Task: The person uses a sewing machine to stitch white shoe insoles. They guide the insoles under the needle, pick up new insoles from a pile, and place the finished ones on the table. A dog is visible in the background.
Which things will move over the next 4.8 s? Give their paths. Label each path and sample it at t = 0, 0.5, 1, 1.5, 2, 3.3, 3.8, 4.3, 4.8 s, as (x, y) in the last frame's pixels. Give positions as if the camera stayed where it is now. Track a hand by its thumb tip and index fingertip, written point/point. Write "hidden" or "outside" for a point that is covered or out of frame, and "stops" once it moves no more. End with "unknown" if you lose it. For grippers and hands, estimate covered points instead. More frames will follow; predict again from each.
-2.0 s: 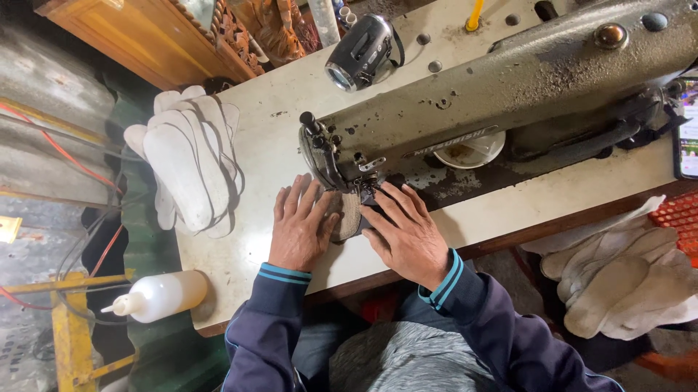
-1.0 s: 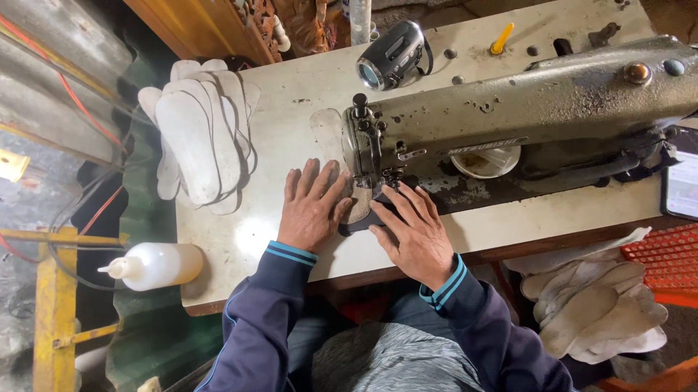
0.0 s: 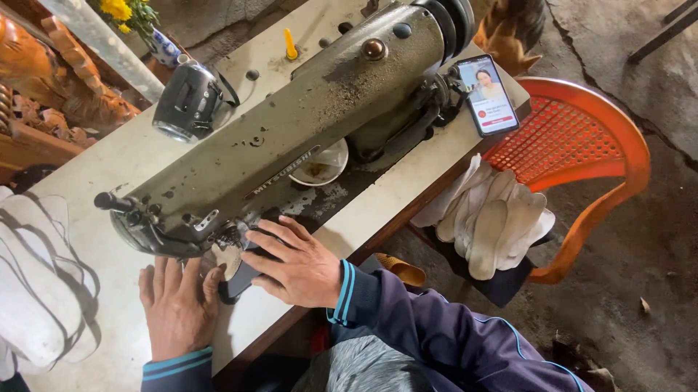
white insole with brownish stains: (218, 257) (204, 258) (164, 277) (195, 289) (229, 287) (238, 269) (239, 268) (232, 263) (229, 264)
left hand: (218, 272)/(201, 253) (217, 281)/(199, 259) (232, 287)/(207, 261) (241, 299)/(206, 282) (275, 315)/(239, 294) (294, 314)/(256, 295) (289, 311)/(252, 288) (272, 304)/(238, 279) (269, 296)/(232, 276)
right hand: (251, 282)/(245, 255) (252, 282)/(244, 257) (248, 285)/(245, 260) (249, 282)/(239, 257) (257, 275)/(251, 254) (468, 256)/(495, 245) (470, 255)/(500, 247) (483, 271)/(506, 266) (497, 258)/(511, 260)

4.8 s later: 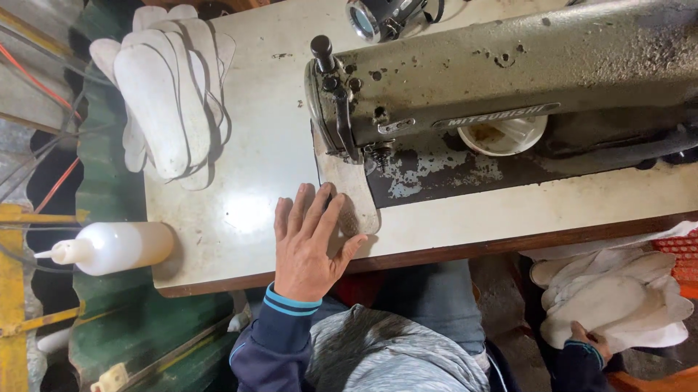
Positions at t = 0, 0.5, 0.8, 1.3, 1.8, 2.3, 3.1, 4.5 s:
white insole with brownish stains: (345, 185) (349, 187) (347, 185) (342, 180) (337, 175) (357, 183) (367, 177) (323, 56)
white insole: (592, 307) (595, 309) (520, 326) (388, 353) (353, 365) (416, 333) (420, 310) (377, 278)
left hand: (364, 237)/(342, 198) (354, 232)/(338, 193) (344, 232)/(326, 186) (345, 250)/(333, 206) (337, 235)/(329, 199) (344, 244)/(329, 200) (351, 279)/(349, 219) (331, 230)/(337, 206)
right hand: (578, 334)/(594, 346) (590, 331)/(628, 329) (541, 332)/(537, 314) (421, 376)/(423, 349) outside (405, 368)/(380, 328) (426, 363)/(400, 316) (400, 314)/(392, 276)

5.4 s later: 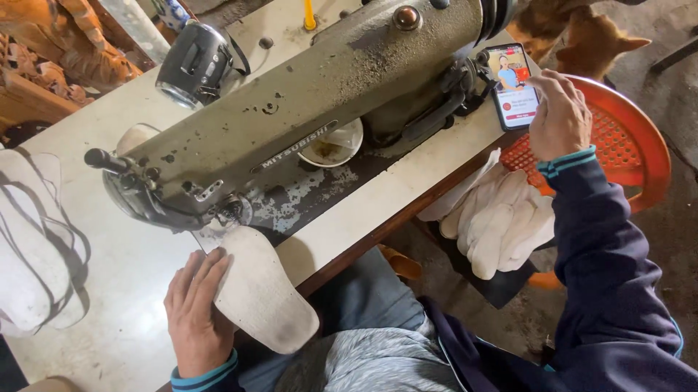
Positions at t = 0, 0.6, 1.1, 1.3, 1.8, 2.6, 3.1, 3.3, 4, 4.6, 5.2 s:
white insole with brownish stains: (136, 139) (136, 139) (136, 139) (136, 139) (136, 139) (96, 166) (95, 172) (27, 195) (25, 256) stops
white insole: (260, 289) (258, 287) (259, 290) (257, 294) (256, 285) (241, 281) (245, 279) (244, 277) (238, 277) (247, 272) (241, 263)
left hand: (203, 303)/(226, 261) (208, 305)/(225, 259) (219, 294)/(223, 262) (210, 284)/(225, 257) (199, 275)/(217, 249) (139, 218)/(115, 205) (87, 232)/(84, 217) outside (134, 285)/(115, 272) (231, 295)/(211, 264) (239, 288)/(212, 259)
right hand: (548, 99)/(529, 80) (544, 106)/(526, 79) (418, 200)/(409, 184) (323, 268)/(309, 252) (274, 253)/(246, 245) (266, 274)/(249, 249) (270, 272)/(254, 251) (273, 273)/(254, 249) (266, 272)/(247, 244) (268, 260)/(248, 242) (272, 260)/(249, 245)

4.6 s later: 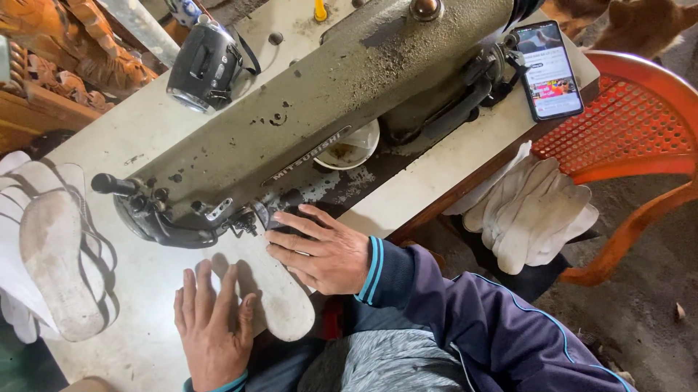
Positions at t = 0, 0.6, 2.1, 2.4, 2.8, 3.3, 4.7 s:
white insole: (268, 278) (262, 269) (263, 253) (264, 254) (256, 251) (259, 251) (251, 240)
left hand: (253, 300)/(233, 269) (261, 293)/(233, 264) (250, 274)/(227, 240) (256, 268)/(227, 237) (247, 263)/(222, 237) (248, 272)/(227, 239) (232, 257)/(213, 237)
right hand: (288, 266)/(267, 248) (293, 265)/(269, 251) (292, 264)/(276, 243) (290, 260)/(279, 247) (289, 258)/(272, 250) (287, 261)/(278, 246) (287, 255)/(284, 249)

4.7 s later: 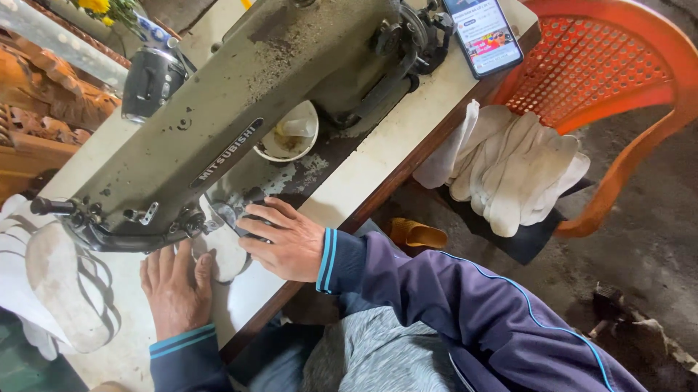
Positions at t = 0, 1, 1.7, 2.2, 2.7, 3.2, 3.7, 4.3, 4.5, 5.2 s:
white insole: (218, 240) (215, 242) (211, 241) (207, 240) (181, 246) (161, 262) (178, 285) (206, 285) (216, 281) (220, 271)
left hand: (206, 258)/(188, 243) (199, 255)/(190, 241) (199, 260)/(185, 242) (205, 261)/(188, 251) (205, 266)/(181, 248) (225, 284)/(188, 267) (242, 288)/(207, 276) (252, 312)/(222, 296) (260, 314)/(230, 300) (270, 323)/(237, 304)
right hand: (249, 249)/(244, 243) (249, 251)/(237, 237) (247, 249)/(236, 236) (250, 250)/(237, 238) (245, 252)/(228, 240) stops

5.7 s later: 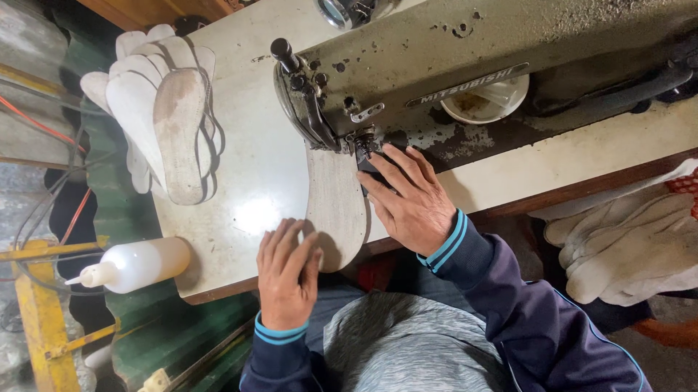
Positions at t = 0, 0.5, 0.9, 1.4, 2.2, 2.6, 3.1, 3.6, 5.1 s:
white insole: (335, 199) (334, 193) (336, 185) (343, 182) (340, 179) (343, 180) (342, 176) (343, 172) (334, 164)
left hand: (320, 253)/(316, 234) (321, 249)/(323, 225) (330, 237)/(324, 206) (334, 231)/(327, 196) (328, 201)/(321, 168) (329, 192)/(321, 158) (326, 182)/(317, 158) (324, 182)/(314, 155) (315, 177)/(302, 158)
right hand: (372, 192)/(358, 175) (373, 190)/(360, 175) (373, 188)/(373, 179) (373, 193)/(369, 165) (376, 194)/(373, 172) (378, 193)/(374, 176) (377, 193)/(375, 176) (379, 193)/(376, 177) (364, 202)/(370, 172)

